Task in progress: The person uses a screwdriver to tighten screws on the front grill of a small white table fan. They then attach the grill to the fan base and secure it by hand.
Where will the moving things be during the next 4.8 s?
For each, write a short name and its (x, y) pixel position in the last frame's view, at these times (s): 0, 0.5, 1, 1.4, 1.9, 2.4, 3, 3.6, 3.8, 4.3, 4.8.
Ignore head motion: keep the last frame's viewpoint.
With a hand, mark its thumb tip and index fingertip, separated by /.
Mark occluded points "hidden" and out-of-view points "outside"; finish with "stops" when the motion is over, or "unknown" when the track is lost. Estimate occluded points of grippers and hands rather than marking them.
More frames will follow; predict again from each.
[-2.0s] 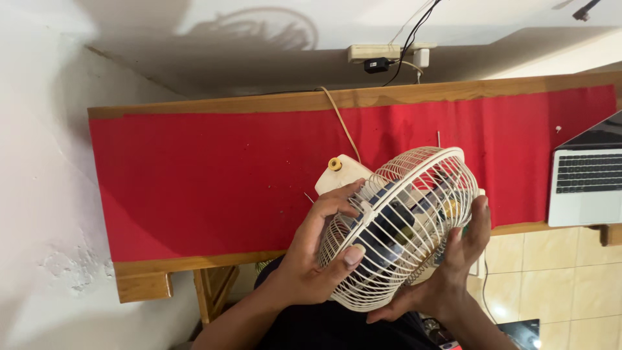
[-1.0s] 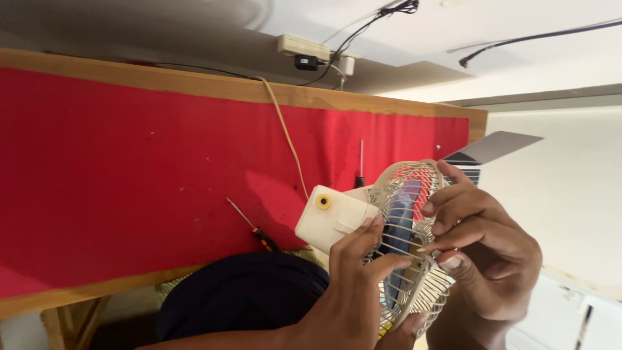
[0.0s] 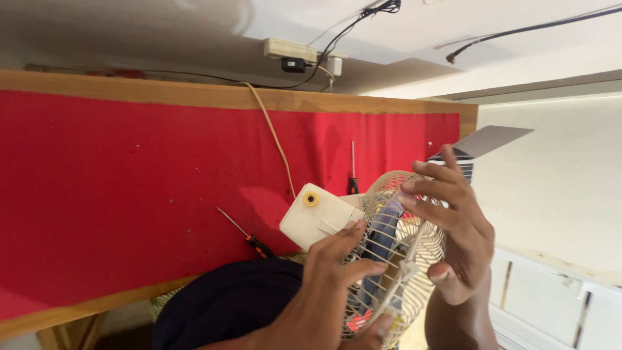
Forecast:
small white table fan: (379, 248) (353, 228) (339, 217) (331, 211) (293, 201) (281, 192) (288, 174) (293, 177) (293, 175) (304, 166) (306, 166)
left hand: (385, 316)/(375, 264) (307, 254)/(304, 211) (286, 245)/(281, 192) (269, 231)/(264, 183) (206, 200)/(208, 166) (184, 186)/(205, 164) (191, 166)/(187, 144) (196, 143)/(202, 127) (195, 138)/(196, 123) (203, 119)/(228, 112) (186, 112)/(219, 105)
right hand: (438, 269)/(412, 203) (352, 298)/(419, 211) (331, 276)/(398, 197) (322, 265)/(392, 193) (345, 211)/(346, 189) (331, 197)/(327, 180) (340, 179)/(342, 157) (331, 208)/(343, 210) (335, 201)/(342, 205) (352, 169)/(359, 172) (354, 162)/(361, 166)

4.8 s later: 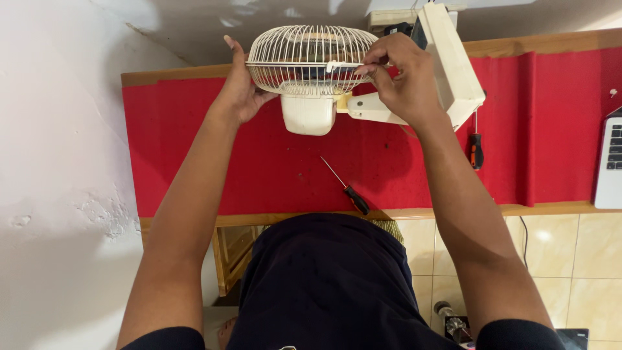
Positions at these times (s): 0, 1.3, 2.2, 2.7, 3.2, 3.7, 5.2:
small white table fan: (332, 84) (322, 78) (325, 85) (323, 83) (318, 84) stops
left hand: (230, 40)/(270, 47) (269, 76)/(237, 57) (254, 73)/(242, 63) (250, 74)/(260, 68) (248, 76)/(253, 67) stops
right hand: (372, 65)/(373, 62) (353, 92)/(357, 87) (359, 113)/(355, 108) (345, 118)/(352, 108) (308, 119)/(328, 110) (312, 118)/(324, 107) (390, 128)/(399, 115)

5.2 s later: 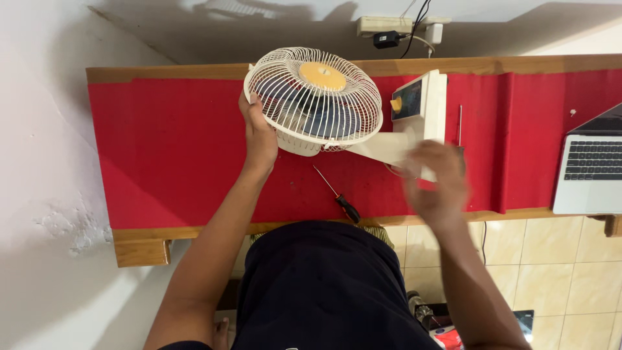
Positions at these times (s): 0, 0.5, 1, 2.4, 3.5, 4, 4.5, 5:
small white table fan: (326, 111) (314, 116) (323, 123) (316, 156) (346, 161) (341, 179) (343, 174) (345, 169)
left hand: (253, 97)/(252, 84) (252, 103)/(249, 84) (253, 117)/(248, 95) (213, 161)/(236, 135) (331, 208)/(339, 182) (354, 214)/(355, 201) (363, 223)/(367, 211) (360, 225)/(369, 215)
right hand: (402, 161)/(413, 152) (323, 154)/(333, 144) (480, 131)/(483, 130) (360, 125)/(380, 100) (355, 174)/(361, 157) (434, 198)/(449, 151) (401, 204)/(420, 189) (401, 217)/(418, 198)

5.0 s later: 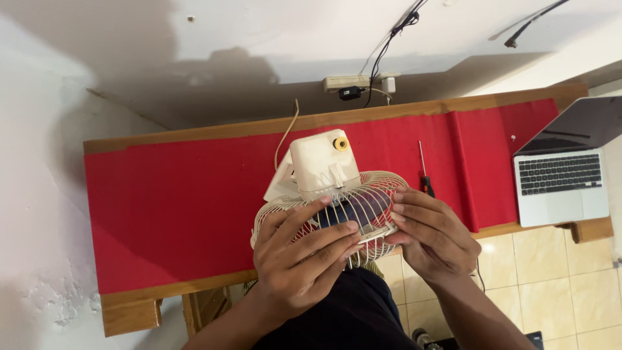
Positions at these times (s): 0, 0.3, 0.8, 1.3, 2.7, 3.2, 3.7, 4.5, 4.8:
small white table fan: (330, 199) (331, 197) (330, 197) (328, 197) (326, 196) (325, 194) (331, 201) (343, 204) (343, 207)
black and orange screwdriver: (426, 177) (426, 177) (426, 177) (426, 177) (426, 177) (426, 177) (426, 177) (421, 172) (456, 168)
left hand: (349, 247)/(355, 237) (353, 249)/(357, 239) (359, 255)/(359, 244) (357, 254)/(356, 243) (356, 251)/(358, 239) (366, 255)/(361, 242) (365, 255)/(364, 243) (368, 257)/(369, 246) (371, 259)/(371, 248)
right hand: (383, 236)/(395, 217) (383, 240)/(396, 218) (384, 242)/(401, 236) (377, 245)/(393, 229) (376, 246)/(388, 227) (374, 246)/(388, 224) (377, 242)/(389, 224) (404, 188)/(430, 179) (457, 180)/(466, 176)

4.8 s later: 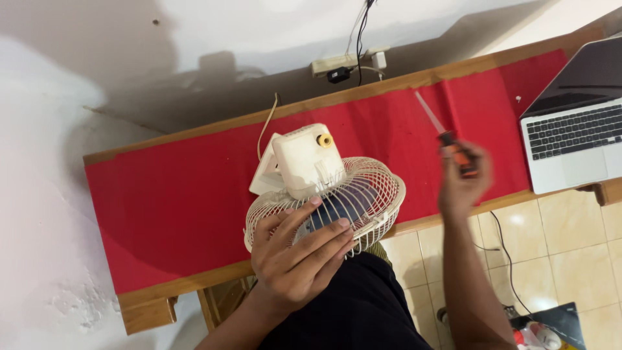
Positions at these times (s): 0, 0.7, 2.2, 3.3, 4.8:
small white table fan: (319, 192) (318, 188) (312, 183) (322, 193) (290, 177)
black and orange screwdriver: (447, 138) (470, 155) (450, 155) (399, 169) (308, 186)
left hand: (351, 242)/(348, 231) (354, 241)/(351, 230) (349, 239)/(345, 229) (329, 223)/(328, 217) (216, 201)/(225, 195)
right hand: (449, 151)/(459, 146) (523, 135)/(483, 123) (499, 132)/(460, 124) (367, 217)/(384, 163) (309, 212)/(319, 170)

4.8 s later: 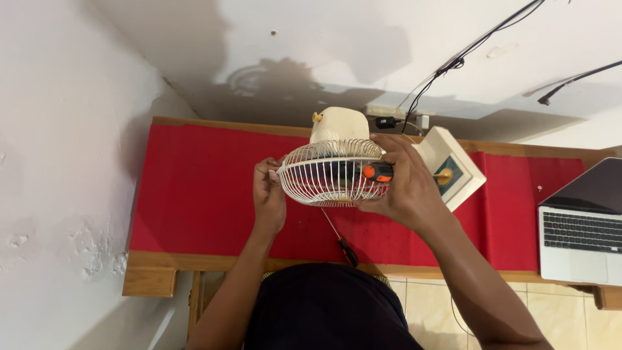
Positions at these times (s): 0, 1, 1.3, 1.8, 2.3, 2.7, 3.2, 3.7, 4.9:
small white table fan: (348, 165) (342, 165) (341, 167) (347, 162) (348, 161) (345, 160) (342, 160) (343, 156) (342, 154)
black and orange screwdriver: (367, 172) (405, 190) (397, 182) (400, 193) (402, 209) (401, 209) (398, 202) (435, 153) (429, 146)
left hand: (274, 170)/(281, 169) (320, 196)/(299, 166) (322, 194)/(299, 167) (357, 176)/(346, 157) (369, 185)/(368, 180) (371, 184)/(367, 180) (367, 187)/(364, 184) stops
right hand: (356, 199)/(385, 158) (371, 197)/(391, 169) (364, 193)/(382, 168) (363, 196)/(390, 188) (368, 212)/(396, 199) (369, 200)/(395, 197) (372, 195)/(392, 192) (451, 135)/(436, 149) (427, 136)/(425, 151)

